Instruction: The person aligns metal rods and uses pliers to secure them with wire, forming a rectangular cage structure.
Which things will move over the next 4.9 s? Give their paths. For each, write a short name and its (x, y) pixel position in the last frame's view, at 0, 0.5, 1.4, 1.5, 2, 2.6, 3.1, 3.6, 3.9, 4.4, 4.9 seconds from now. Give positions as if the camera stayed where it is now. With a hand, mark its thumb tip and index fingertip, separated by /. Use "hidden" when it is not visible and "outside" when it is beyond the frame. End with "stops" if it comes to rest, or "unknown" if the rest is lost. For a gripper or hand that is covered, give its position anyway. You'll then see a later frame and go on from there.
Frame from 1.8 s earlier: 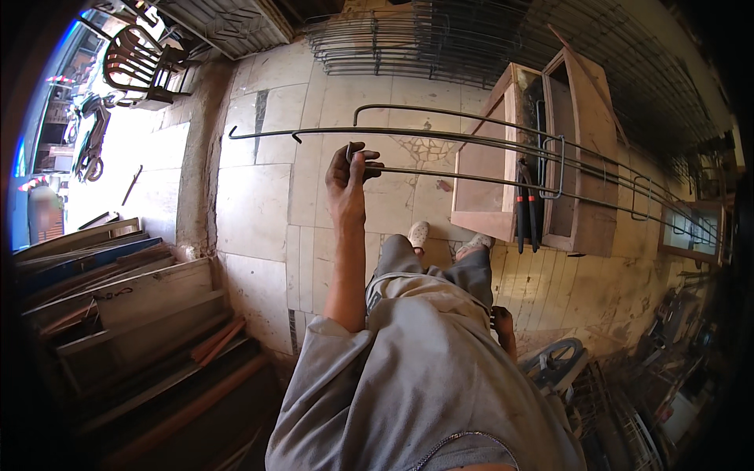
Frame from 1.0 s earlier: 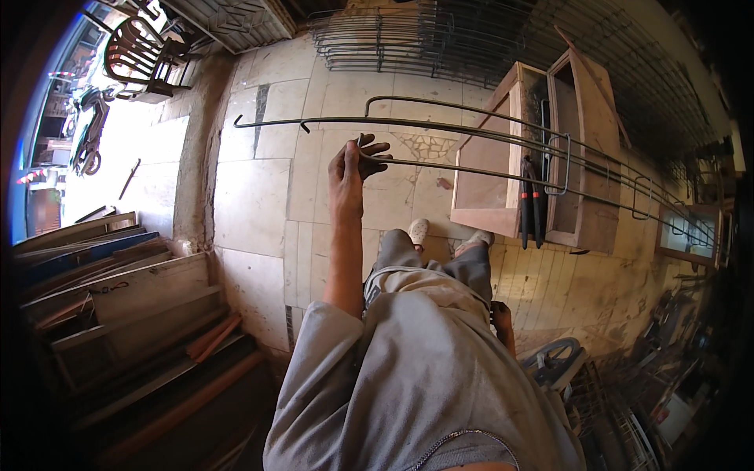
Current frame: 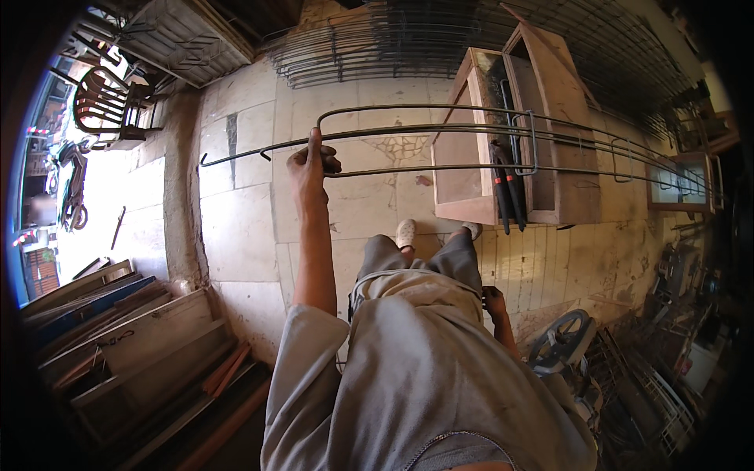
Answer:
long rebar cage frame with hooked rods: (507, 137) (505, 137) (505, 140) (505, 139) (509, 140) (500, 139) (507, 136) (501, 135) (502, 136) (532, 139) (532, 139)
left hand: (316, 129)/(330, 153) (316, 130)/(329, 151) (315, 136)/(328, 147) (313, 137)/(326, 142) (316, 136)/(326, 137) (303, 133)/(316, 133) (299, 138)/(310, 136) (298, 138)/(315, 137) (295, 139)/(316, 136) (278, 170)/(295, 162) (495, 253)/(496, 257)
right hand: (484, 288)/(481, 289) (484, 287)/(481, 286) (482, 290)/(479, 290) (483, 289)/(480, 289) (482, 288)/(478, 288) (481, 288)/(479, 290) (476, 292)/(475, 293) (476, 298)/(475, 299) (484, 303)/(482, 304) (605, 207)/(611, 202) (562, 148)/(565, 144)

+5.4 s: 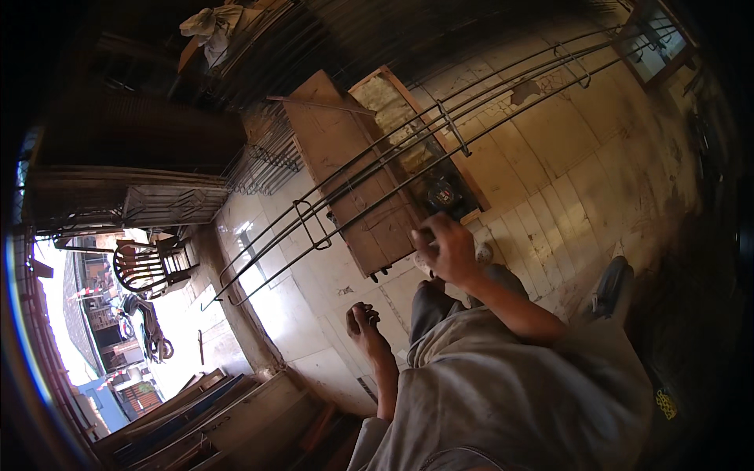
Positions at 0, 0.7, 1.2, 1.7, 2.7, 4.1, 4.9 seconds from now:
pliers with black and orange handles: hidden hidden hidden hidden (330, 232) (345, 275) (368, 296)
long rebar cage frame with hooked rods: (395, 155) (395, 155) (395, 155) (395, 155) (395, 155) (395, 155) (369, 177)
thin piece of tie wire: (392, 186) (448, 213) (580, 158) hidden hidden hidden hidden
left hand: (356, 306)/(365, 305) (443, 230)/(441, 210) (578, 159)/(574, 152) (488, 195)/(485, 193) (331, 227)/(315, 214) (337, 288)/(332, 289) (305, 246)/(302, 255)
right hand: (416, 230)/(424, 220) (451, 210)/(449, 200) (591, 162)/(580, 153) (556, 181)/(550, 180) (425, 304)/(413, 299) (356, 292)/(347, 261) (389, 318)/(359, 278)

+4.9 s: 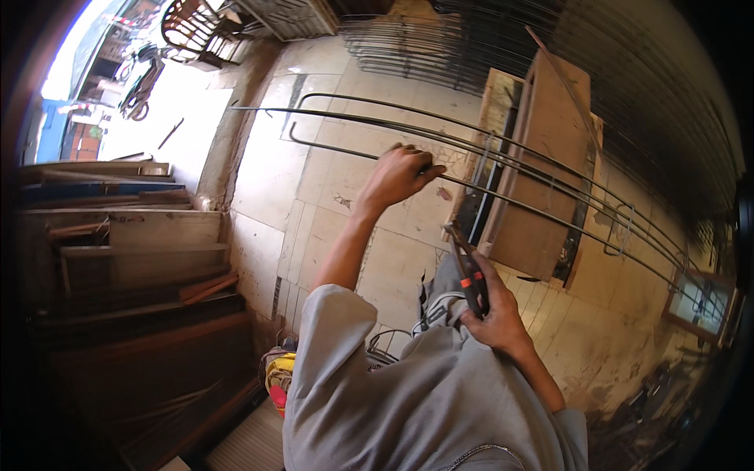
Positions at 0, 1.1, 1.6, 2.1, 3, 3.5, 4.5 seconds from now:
pliers with black and orange handles: (468, 276) (398, 271) (372, 248) (380, 258) (366, 247) (364, 253) (371, 258)
long rebar cage frame with hooked rods: (501, 162) (502, 169) (506, 183) (507, 186) (524, 197) stops
left hand: (441, 170)/(423, 171) (254, 104)/(277, 111) (264, 105)/(285, 114) (265, 97)/(267, 114) (302, 124)/(313, 142) (304, 126)/(310, 144) (306, 137)/(314, 137)
right hand: (468, 311)/(480, 255) (390, 298)/(416, 270) (365, 274)/(392, 250) (368, 284)/(396, 262) (356, 272)/(383, 255) (354, 277)/(380, 261) (359, 277)/(383, 262)

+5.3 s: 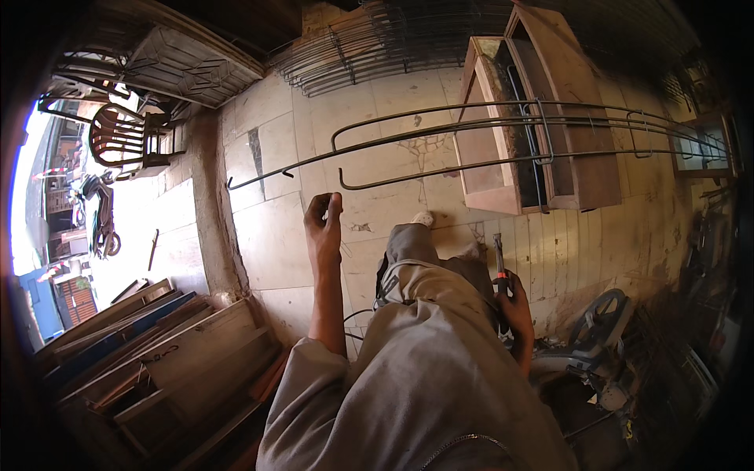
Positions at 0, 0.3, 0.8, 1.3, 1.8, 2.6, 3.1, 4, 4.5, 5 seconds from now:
pliers with black and orange handles: (502, 272) (526, 293) (610, 226) (606, 169) (609, 176) stops
thin piece of tie wire: hidden hidden hidden hidden hidden (694, 194) (695, 173) (678, 162) (677, 155) (677, 156)
left hand: (340, 195)/(344, 204) (443, 245)/(438, 250) (585, 259)/(574, 262) (655, 224)/(653, 225) (690, 189)/(687, 187) (695, 193)/(692, 193) (699, 176)/(696, 174) (684, 158)/(675, 148) stops
right hand: (497, 295)/(504, 273) (521, 302)/(525, 294) (597, 246)/(613, 229) (604, 187)/(608, 166) (683, 177)/(684, 175) (677, 158)/(677, 158) (696, 180)/(692, 176) (676, 167)/(673, 168) (677, 160)/(675, 163) (678, 159)/(675, 162)

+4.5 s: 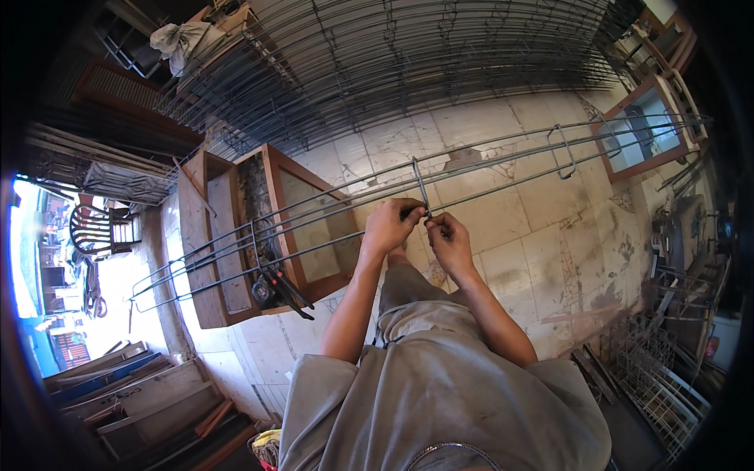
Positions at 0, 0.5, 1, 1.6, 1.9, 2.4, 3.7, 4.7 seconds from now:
right hand: (430, 224)/(429, 228) (429, 222)/(429, 227) (429, 224)/(436, 223) (431, 222)/(438, 217) (434, 226)/(441, 215) (442, 206)/(439, 192) (431, 183)/(428, 171) (473, 219)/(475, 214)

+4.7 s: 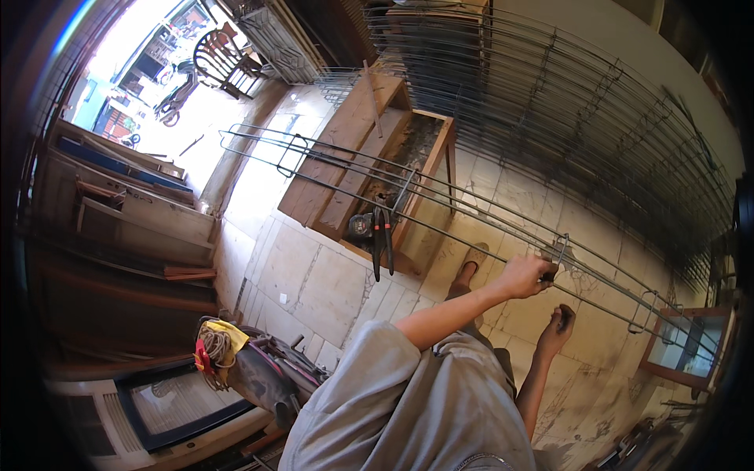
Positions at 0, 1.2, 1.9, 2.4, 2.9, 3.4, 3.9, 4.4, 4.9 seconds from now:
left hand: (549, 284)/(548, 276) (545, 282)/(539, 273) (547, 282)/(542, 273) (543, 283)/(544, 275) (533, 282)/(534, 274) (551, 273)/(546, 271) (551, 272)/(543, 267) (556, 271)/(555, 267) (555, 263)/(556, 256)
right hand: (561, 308)/(562, 306) (539, 290)/(546, 281) (542, 289)/(542, 294) (545, 290)/(553, 286) (539, 273)/(547, 257) (556, 286)/(565, 278) (551, 285)/(556, 282) (545, 293)/(551, 287) (552, 294)/(554, 280)

